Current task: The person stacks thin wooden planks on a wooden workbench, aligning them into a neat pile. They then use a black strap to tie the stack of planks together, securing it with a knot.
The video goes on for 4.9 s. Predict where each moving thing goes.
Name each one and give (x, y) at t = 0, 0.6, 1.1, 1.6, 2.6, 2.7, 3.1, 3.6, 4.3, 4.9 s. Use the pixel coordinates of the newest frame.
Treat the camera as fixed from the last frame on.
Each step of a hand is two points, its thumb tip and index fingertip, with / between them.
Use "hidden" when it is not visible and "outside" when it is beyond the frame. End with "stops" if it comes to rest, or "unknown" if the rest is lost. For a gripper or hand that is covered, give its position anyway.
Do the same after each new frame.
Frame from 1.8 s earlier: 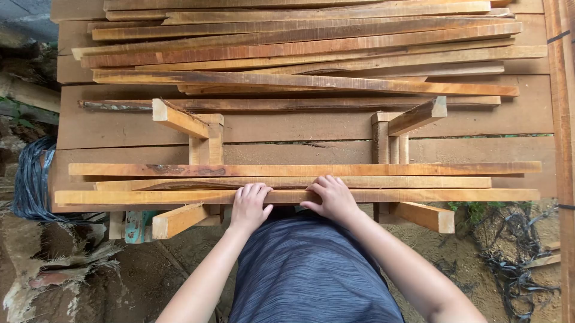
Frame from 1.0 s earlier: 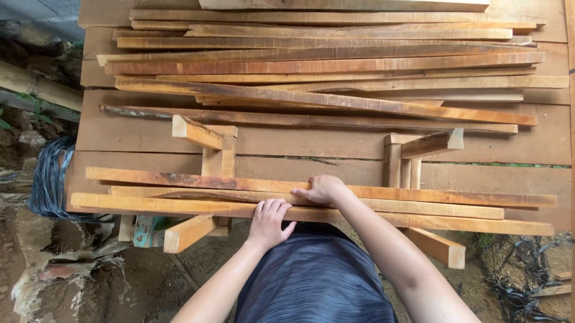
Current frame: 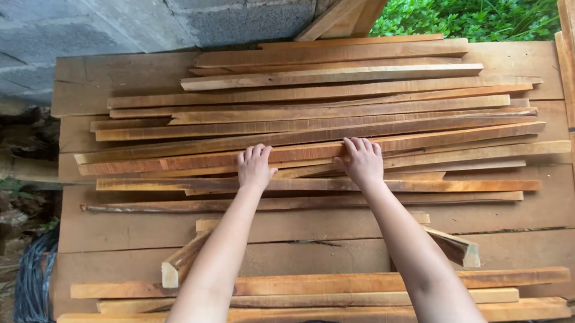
reddish saw-marked plank: (313, 151) (310, 222) (311, 308) (313, 310) (310, 301) stops
left hand: (275, 171)/(269, 148) (258, 230)/(260, 212) (270, 317)/(271, 295) (274, 321)/(270, 302) (276, 318)/(270, 298) (276, 317)/(271, 297) (278, 318)/(271, 300) outside/(289, 286) outside/(290, 285) outside/(296, 307)
right hand: (337, 160)/(345, 140) (378, 234)/(393, 214) (337, 318)/(350, 306) (339, 321)/(347, 308) (339, 317)/(345, 303) (338, 316)/(345, 301) (339, 321)/(344, 307) (329, 321)/(337, 304) outside/(323, 314) outside/(313, 295)

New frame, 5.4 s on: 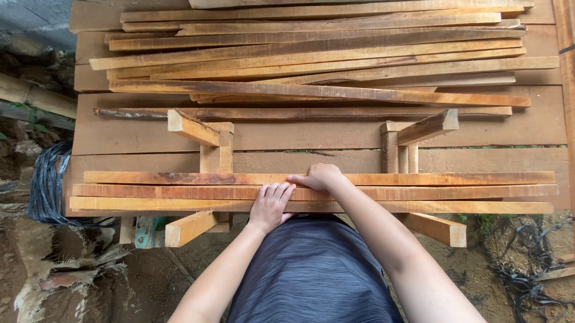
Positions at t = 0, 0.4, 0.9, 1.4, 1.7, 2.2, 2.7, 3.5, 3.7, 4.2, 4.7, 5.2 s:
reddish saw-marked plank: (312, 193) (308, 194) (308, 196) (308, 196) (308, 196) (308, 196) (308, 196) (308, 196) (308, 196) (307, 192) (307, 153) (301, 147)
brown plank with dark middle streak: (317, 92) (317, 92) (317, 92) (311, 93) (309, 71) (299, 178) (309, 177) (310, 164) (301, 159) stops
left hand: (290, 214)/(293, 185) (293, 212)/(293, 183) (301, 148)/(301, 146) (279, 100)/(281, 88) (265, 83)/(263, 62) (274, 186)/(264, 177) (278, 182)/(272, 171) (284, 203)/(278, 184) (285, 204)/(279, 188) (285, 196)/(278, 183) (288, 154)/(281, 147) (282, 160)/(279, 151)
right hand: (287, 181)/(311, 183) (285, 180)/(310, 181) (303, 148)/(309, 143) (347, 101)/(351, 87) (348, 83)/(353, 64) (341, 188)/(343, 173) (324, 184)/(328, 171) (322, 170)/(325, 158) (319, 165)/(320, 155) (324, 199)/(328, 183) (324, 159)/(330, 147) (326, 141)/(328, 135)

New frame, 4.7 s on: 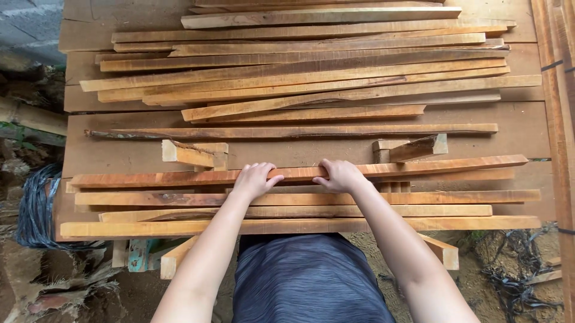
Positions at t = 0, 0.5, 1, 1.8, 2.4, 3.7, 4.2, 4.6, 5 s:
brown plank with dark middle streak: (293, 183) (293, 183) (292, 186) (300, 188) (296, 213) (300, 218) (296, 219) stops
left hand: (281, 177)/(274, 169) (275, 181)/(272, 172) (274, 192)/(270, 180) (277, 191)/(275, 183) (274, 219)/(269, 207) (276, 239)/(271, 210) (278, 223)/(273, 213) stops
right hand: (316, 181)/(321, 168) (317, 164)/(319, 158) (319, 188)/(324, 177) (323, 188)/(325, 180) (323, 212)/(323, 202) (289, 209)/(309, 204) (277, 204)/(281, 199) (276, 204)/(273, 199) (278, 203)/(274, 198)

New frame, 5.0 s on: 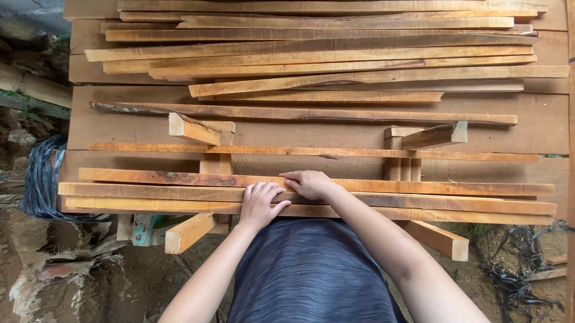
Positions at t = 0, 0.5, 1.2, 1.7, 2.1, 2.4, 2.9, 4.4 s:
reddish saw-marked plank: (314, 152) (314, 152) (317, 157) (311, 181) stops
left hand: (289, 204)/(285, 192) (294, 191)/(279, 176) (284, 166)/(281, 155) (289, 191)/(278, 178) (291, 197)/(280, 175) (292, 198)/(280, 173) (291, 200)/(279, 180) (289, 198)/(280, 178)
right hand: (290, 183)/(286, 177) (292, 179)/(288, 178) (329, 163)/(334, 155) (321, 186)/(326, 177) (318, 190)/(324, 176) (316, 187)/(321, 175) (316, 195)/(322, 183) (309, 193)/(318, 177)

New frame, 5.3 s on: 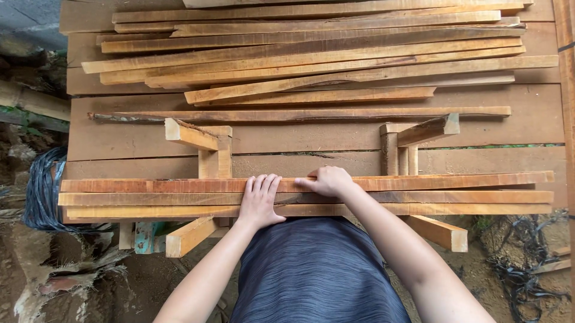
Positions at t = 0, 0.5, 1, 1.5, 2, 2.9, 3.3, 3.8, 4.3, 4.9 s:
reddish saw-marked plank: (305, 185) (305, 185) (309, 183) (307, 182) (300, 184) (300, 184) (300, 184) (300, 184) (300, 184) (293, 181)
left hand: (281, 218)/(279, 177) (282, 219)/(278, 178) (282, 215)/(279, 176) (284, 215)/(280, 175) (285, 213)/(279, 173) (278, 216)/(277, 177) (278, 214)/(280, 174) (280, 213)/(279, 174) (249, 218)/(256, 225) (233, 190)/(246, 190)
right hand: (297, 182)/(311, 182) (292, 180)/(312, 186) (295, 187)/(314, 182) (302, 180)/(313, 179) (315, 218)/(324, 166) (324, 219)/(322, 177) (324, 217)/(323, 173) (317, 212)/(324, 178) (379, 211)/(363, 220) (386, 191)/(369, 189)

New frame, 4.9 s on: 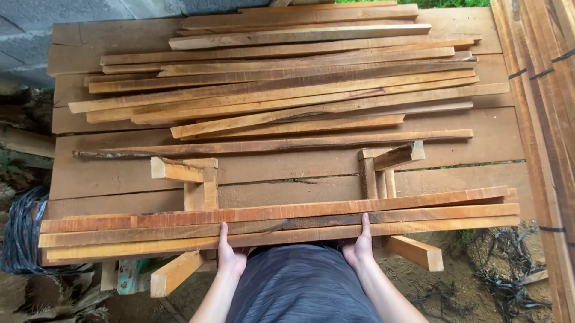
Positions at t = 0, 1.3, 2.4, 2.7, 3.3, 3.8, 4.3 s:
reddish saw-marked plank: (280, 212) (283, 182) (279, 178) (286, 174) stops
brown plank with dark middle streak: (283, 224) (284, 194) (281, 189) stops
long yellow plank: (285, 237) (286, 206) (282, 200) stops
left hand: (221, 225)/(234, 223) (283, 219)/(270, 176) (279, 212)/(275, 172) (331, 210)/(324, 176) (344, 207)/(343, 172) stops
right hand: (368, 216)/(352, 214) (307, 210)/(316, 184) (308, 215)/(308, 168) (335, 192)/(339, 170) (424, 198)/(434, 173) (419, 196)/(429, 172) (418, 195)/(430, 171)

